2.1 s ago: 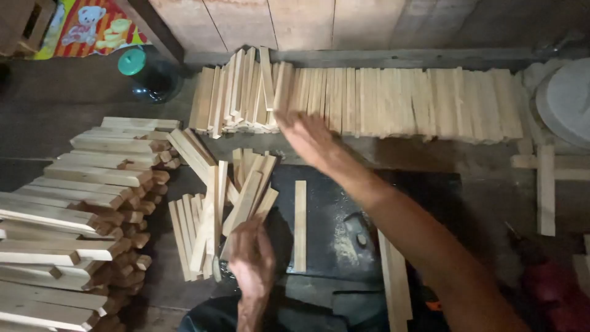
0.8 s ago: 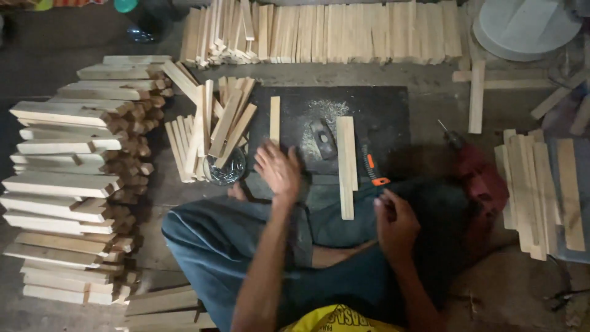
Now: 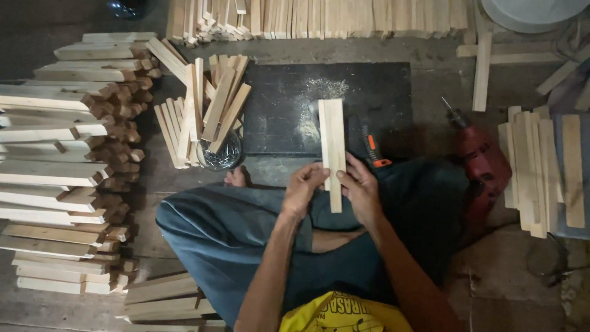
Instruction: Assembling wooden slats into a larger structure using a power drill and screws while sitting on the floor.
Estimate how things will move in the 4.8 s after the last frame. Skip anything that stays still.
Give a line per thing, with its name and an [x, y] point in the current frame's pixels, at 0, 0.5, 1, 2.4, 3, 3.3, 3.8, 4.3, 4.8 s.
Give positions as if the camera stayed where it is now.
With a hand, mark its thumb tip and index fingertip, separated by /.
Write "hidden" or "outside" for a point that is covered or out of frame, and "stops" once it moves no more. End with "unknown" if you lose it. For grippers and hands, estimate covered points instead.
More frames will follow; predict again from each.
thin wooden slat: [324, 144] [295, 129] [170, 97] hidden hidden hidden hidden hidden hidden
bunch of wooden slats: [224, 103] [224, 103] [224, 103] [221, 66] [307, 55] [307, 48] stops
left hand: [333, 169]/[329, 164] [300, 156]/[299, 154] [179, 127]/[173, 127] [223, 85]/[203, 68] [324, 61]/[318, 40] [332, 48]/[325, 35] [299, 68]/[295, 58] [297, 140]/[295, 135] [335, 180]/[326, 175]
right hand: [337, 173]/[345, 154] [337, 175]/[341, 155] [334, 173]/[338, 154] [336, 166]/[334, 148] [343, 161]/[339, 146] [340, 159]/[337, 145] [340, 161]/[337, 144] [334, 162]/[336, 146] [329, 165]/[337, 146]

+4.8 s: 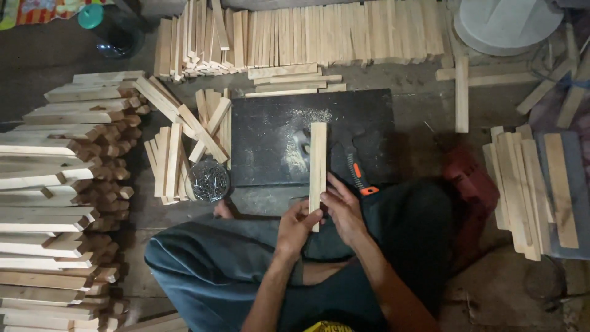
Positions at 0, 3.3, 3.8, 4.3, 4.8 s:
joined wooden slat assembly: [317, 175] hidden hidden [338, 198] [400, 149]
thin wooden slat: hidden hidden hidden [434, 13] [426, 125]
left hand: [325, 210]/[317, 204] [420, 37]/[418, 31] [422, 54]/[419, 30] [448, 4]/[442, 9] [392, 157]/[393, 139]

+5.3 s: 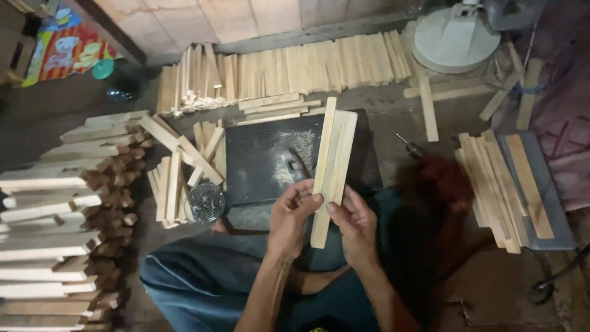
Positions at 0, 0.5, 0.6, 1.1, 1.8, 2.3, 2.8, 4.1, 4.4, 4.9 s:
joined wooden slat assembly: [337, 175] [296, 204] [293, 205] [245, 227] [247, 225] [309, 214] [364, 199] [334, 191] [293, 180] [310, 207]
thin wooden slat: [325, 150] [241, 210] [229, 216] [186, 244] [195, 236] [262, 197] [278, 166] [201, 155] stops
thin wooden slat: [200, 160] [200, 160] [200, 160] [200, 160] [200, 160] [200, 160] [200, 160] [199, 143] [256, 167] [223, 145]
left hand: [328, 195]/[320, 181] [297, 236]/[290, 211] [287, 238]/[286, 203] [209, 201]/[233, 175] [213, 200]/[228, 178] [288, 200]/[302, 190] [288, 183]/[287, 178] [209, 155]/[212, 153] [261, 183]/[262, 174] [229, 152]/[227, 157]
right hand: [329, 203]/[340, 180] [298, 238]/[311, 198] [298, 241]/[311, 202] [281, 253]/[281, 228] [285, 256]/[283, 234] [317, 234]/[308, 234] [371, 216]/[345, 205] [336, 213]/[326, 212] [306, 195]/[290, 189] [322, 215]/[299, 224]

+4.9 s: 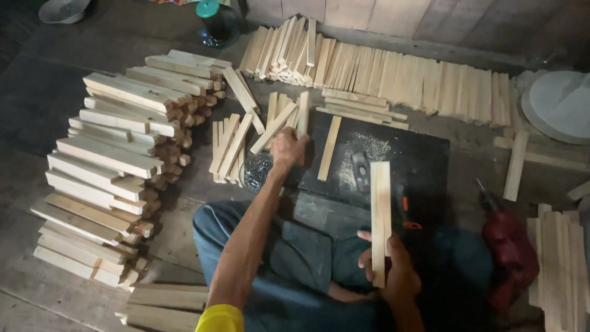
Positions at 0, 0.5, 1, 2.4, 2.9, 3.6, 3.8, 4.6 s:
joined wooden slat assembly: [381, 222] [371, 211] [379, 221] [367, 213] [368, 213] [372, 201] [366, 198] [367, 212]
thin wooden slat: [302, 126] [331, 149] stops
pale wooden slat: [274, 127] [283, 106] [242, 139] [201, 182] stops
narrow wooden slat: hidden hidden hidden hidden [277, 126] [321, 133] [358, 171] [355, 189]
left hand: [307, 136]/[301, 140] [283, 125]/[281, 128] [239, 157]/[235, 155] [282, 147]/[276, 156] [279, 144]/[278, 152] [313, 176]/[313, 168] [360, 217]/[354, 206] [359, 233]/[357, 232]
right hand: [394, 235]/[360, 234] [378, 228]/[370, 220] [390, 235]/[370, 231] [378, 226]/[369, 217] [378, 228]/[369, 216] [378, 217]/[373, 209] [372, 213]/[370, 204] [370, 234]/[372, 215]

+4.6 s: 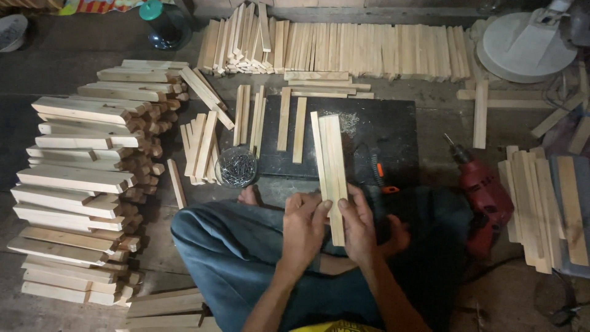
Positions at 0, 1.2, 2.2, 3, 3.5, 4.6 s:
joined wooden slat assembly: [335, 178] [319, 184] [348, 198] stops
narrow wooden slat: [320, 159] [325, 158] [253, 110] hidden hidden hidden
left hand: [330, 200]/[329, 199] [298, 158]/[325, 148] [257, 106]/[253, 110] [246, 131]/[245, 135] [248, 134]/[246, 137] [253, 137]/[252, 124]
right hand: [340, 198]/[341, 180] [339, 210]/[337, 195] [368, 206]/[346, 204] [362, 204]/[345, 198] stops

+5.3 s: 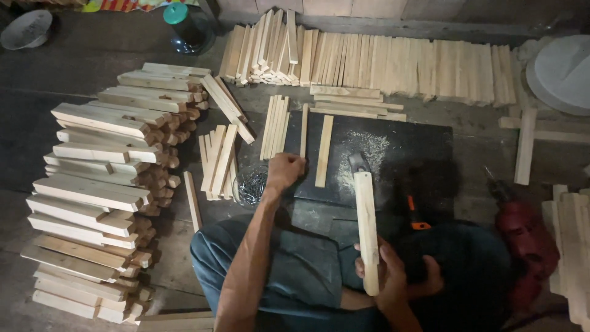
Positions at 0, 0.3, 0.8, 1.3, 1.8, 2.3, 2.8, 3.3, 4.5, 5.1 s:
joined wooden slat assembly: [367, 232] [366, 232] [366, 231] [366, 231] [369, 232] [369, 234] [375, 235] [464, 212] [483, 199] [481, 210]
thin wooden slat: [304, 137] [318, 150] [317, 148] [314, 148] [263, 119] [263, 123] hidden hidden hidden hidden
thin wooden slat: [324, 151] [324, 151] [322, 149] [319, 147] [269, 119] [268, 124] hidden hidden hidden hidden
left hand: [303, 163]/[304, 172] [322, 174]/[312, 173] [321, 169]/[313, 165] [315, 164]/[310, 167] [264, 133]/[254, 136] [264, 140]/[260, 142] [261, 142]/[258, 142] [370, 118]/[371, 111] [373, 94]/[366, 77] [371, 93]/[363, 76]
right hand: [385, 246]/[368, 235] [385, 247]/[365, 235] [384, 243]/[365, 233] [384, 245]/[366, 234] [388, 245]/[367, 238] [385, 245]/[367, 234] [389, 254]/[376, 244] [475, 233]/[436, 227] [487, 224]/[462, 204] [460, 232]/[462, 219]

